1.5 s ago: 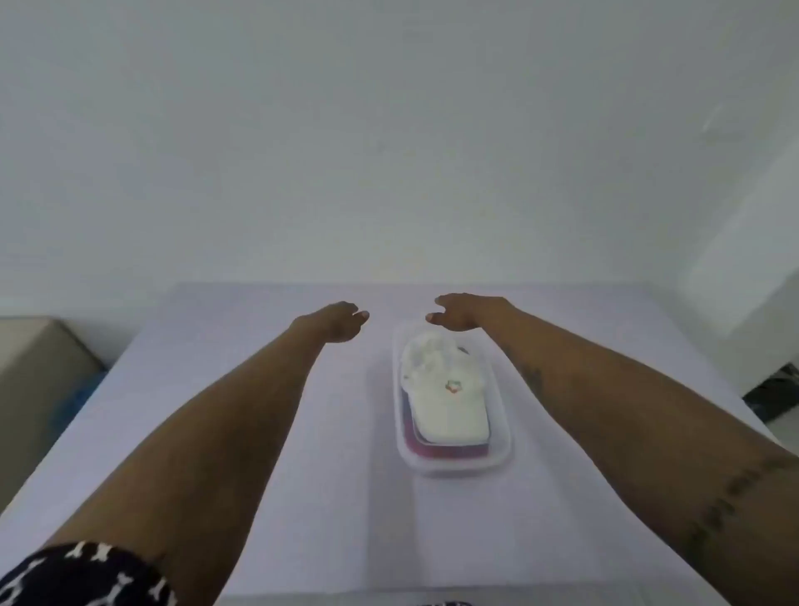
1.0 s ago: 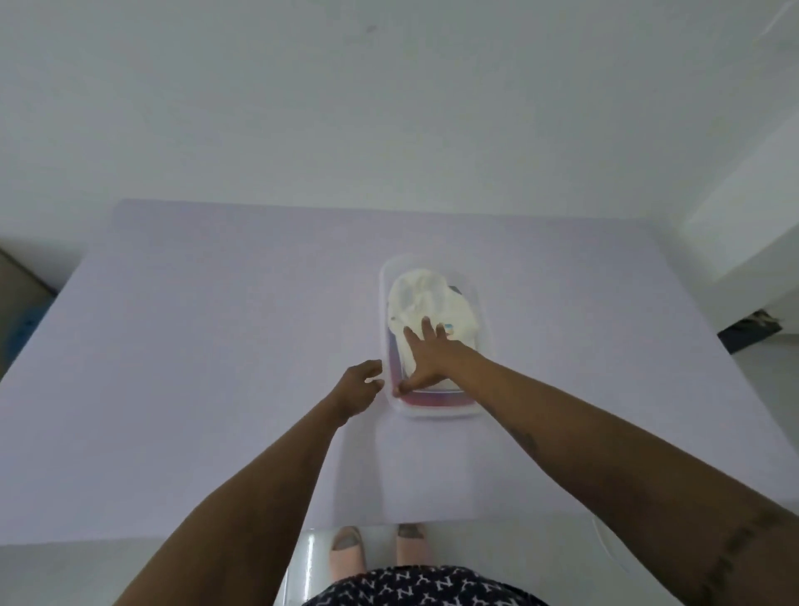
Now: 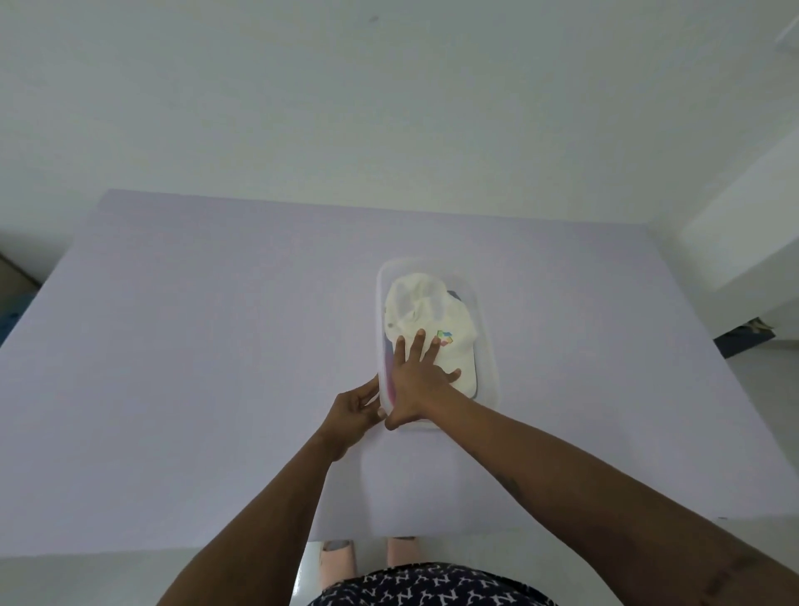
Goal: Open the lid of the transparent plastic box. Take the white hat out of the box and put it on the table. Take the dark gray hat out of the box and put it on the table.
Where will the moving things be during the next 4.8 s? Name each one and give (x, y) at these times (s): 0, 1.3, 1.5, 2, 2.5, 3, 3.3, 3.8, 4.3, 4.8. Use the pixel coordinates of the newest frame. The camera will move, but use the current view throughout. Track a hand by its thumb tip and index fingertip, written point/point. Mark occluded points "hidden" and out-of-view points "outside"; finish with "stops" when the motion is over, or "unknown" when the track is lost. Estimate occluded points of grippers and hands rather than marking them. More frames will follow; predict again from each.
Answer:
transparent plastic lid: (436, 341) (539, 358) (538, 359) (538, 359) (538, 359) (538, 359) (538, 359) (538, 359) hidden hidden
white cap with colorful logo: (432, 331) (432, 331) (438, 336) (445, 326) (302, 335) (305, 368) stops
dark gray cap with maroon brim: hidden (462, 291) (462, 291) (462, 291) (462, 291) (462, 291) (462, 291) (431, 345) (343, 279) (172, 382)
left hand: (393, 405)/(391, 376) (421, 323)/(405, 307) (420, 328)/(406, 308) (419, 303)/(420, 303) (266, 298)/(266, 300) (277, 348)/(268, 340) (371, 301)/(365, 290) (406, 326)/(408, 316) (304, 243)/(309, 237) (119, 353)/(123, 347)
right hand: (388, 427)/(403, 337) (579, 402)/(584, 404) (559, 378)/(570, 372) (469, 289)/(469, 292) (328, 280)/(326, 283) (327, 325)/(324, 317) (435, 286)/(435, 279) (454, 324)/(453, 318) (363, 235)/(357, 230) (190, 330)/(190, 329)

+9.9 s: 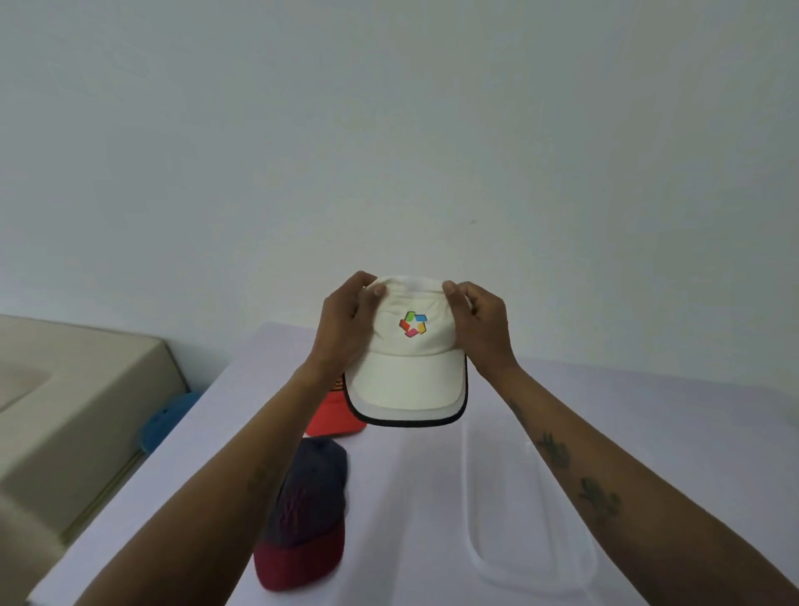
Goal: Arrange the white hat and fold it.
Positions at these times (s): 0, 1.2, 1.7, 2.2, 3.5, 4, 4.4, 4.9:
white cap with colorful logo: (408, 350) (398, 355) (390, 360) (393, 351) (374, 268) (377, 256) (384, 246) (362, 242)
left hand: (376, 283)/(380, 303) (404, 288)/(393, 309) (389, 273)/(371, 309) (356, 255)/(338, 313) (369, 317)/(348, 269) (351, 306)/(334, 246) (384, 288)/(384, 243) (369, 291)/(352, 231)
right hand: (447, 284)/(454, 314) (405, 281)/(418, 311) (405, 283)/(429, 316) (417, 267)/(439, 311) (389, 313)/(371, 270) (409, 308)/(399, 248) (383, 285)/(398, 236) (380, 290)/(384, 242)

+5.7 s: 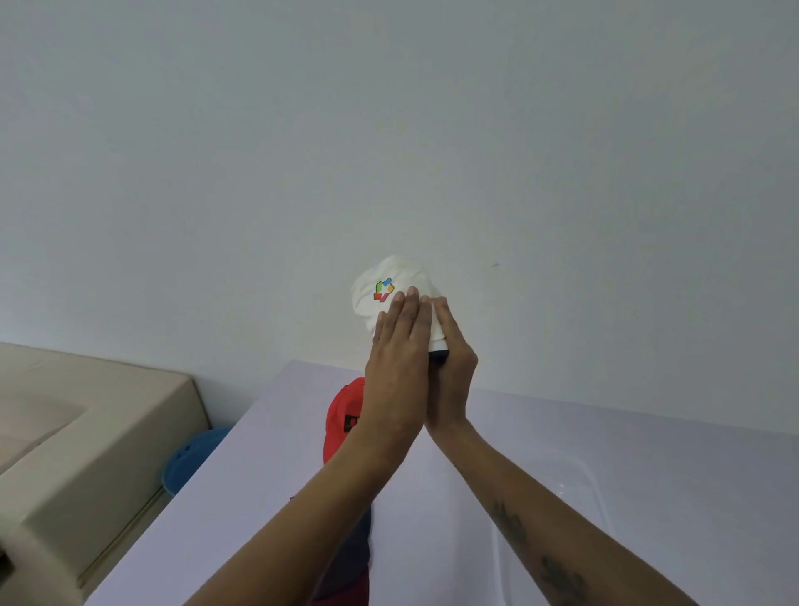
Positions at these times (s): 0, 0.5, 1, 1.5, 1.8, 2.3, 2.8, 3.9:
white cap with colorful logo: (395, 297) (395, 303) (393, 326) (401, 384) (407, 389) (409, 420) (425, 524) (431, 540)
left hand: (447, 327)/(427, 299) (454, 328)/(456, 305) (400, 407)/(426, 359) (433, 449)/(462, 400) (390, 346)/(376, 311) (398, 371)/(387, 369) (407, 485)/(409, 484) (438, 557)/(385, 508)
right hand: (430, 319)/(418, 308) (440, 317)/(455, 289) (457, 340)/(441, 305) (411, 343)/(414, 346) (423, 340)/(418, 340) (426, 383)/(418, 377) (436, 500)/(450, 498) (435, 519)/(431, 485)

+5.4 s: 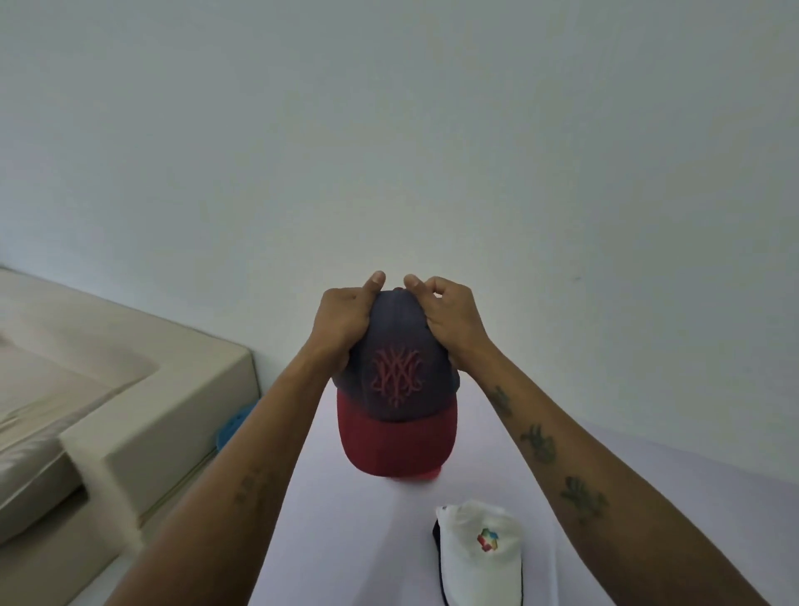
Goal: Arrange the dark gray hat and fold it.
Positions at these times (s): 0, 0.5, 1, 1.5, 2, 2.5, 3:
dark gray cap with maroon brim: (397, 380) (401, 351) (419, 342) (414, 321) (449, 299) (426, 280) (422, 302)
left hand: (381, 271)/(384, 311) (396, 236)/(395, 279) (405, 260)/(401, 304) (372, 250)/(409, 257) (455, 393)/(410, 278) (407, 333)/(383, 275) (406, 348)/(375, 289)
right hand: (407, 274)/(413, 305) (415, 243)/(422, 279) (437, 224)/(442, 259) (445, 236)/(417, 263) (477, 216)/(477, 245) (421, 323)/(422, 265) (404, 335)/(402, 282)

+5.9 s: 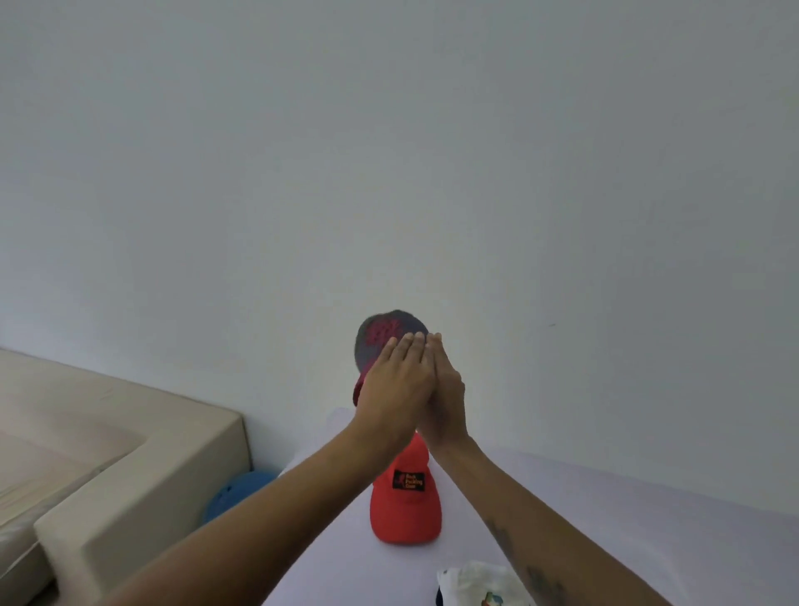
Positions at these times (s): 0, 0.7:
dark gray cap with maroon brim: (387, 347) (366, 376)
left hand: (425, 352)/(428, 318) (368, 459)/(401, 411)
right hand: (397, 368)/(421, 331) (368, 339)/(367, 369)

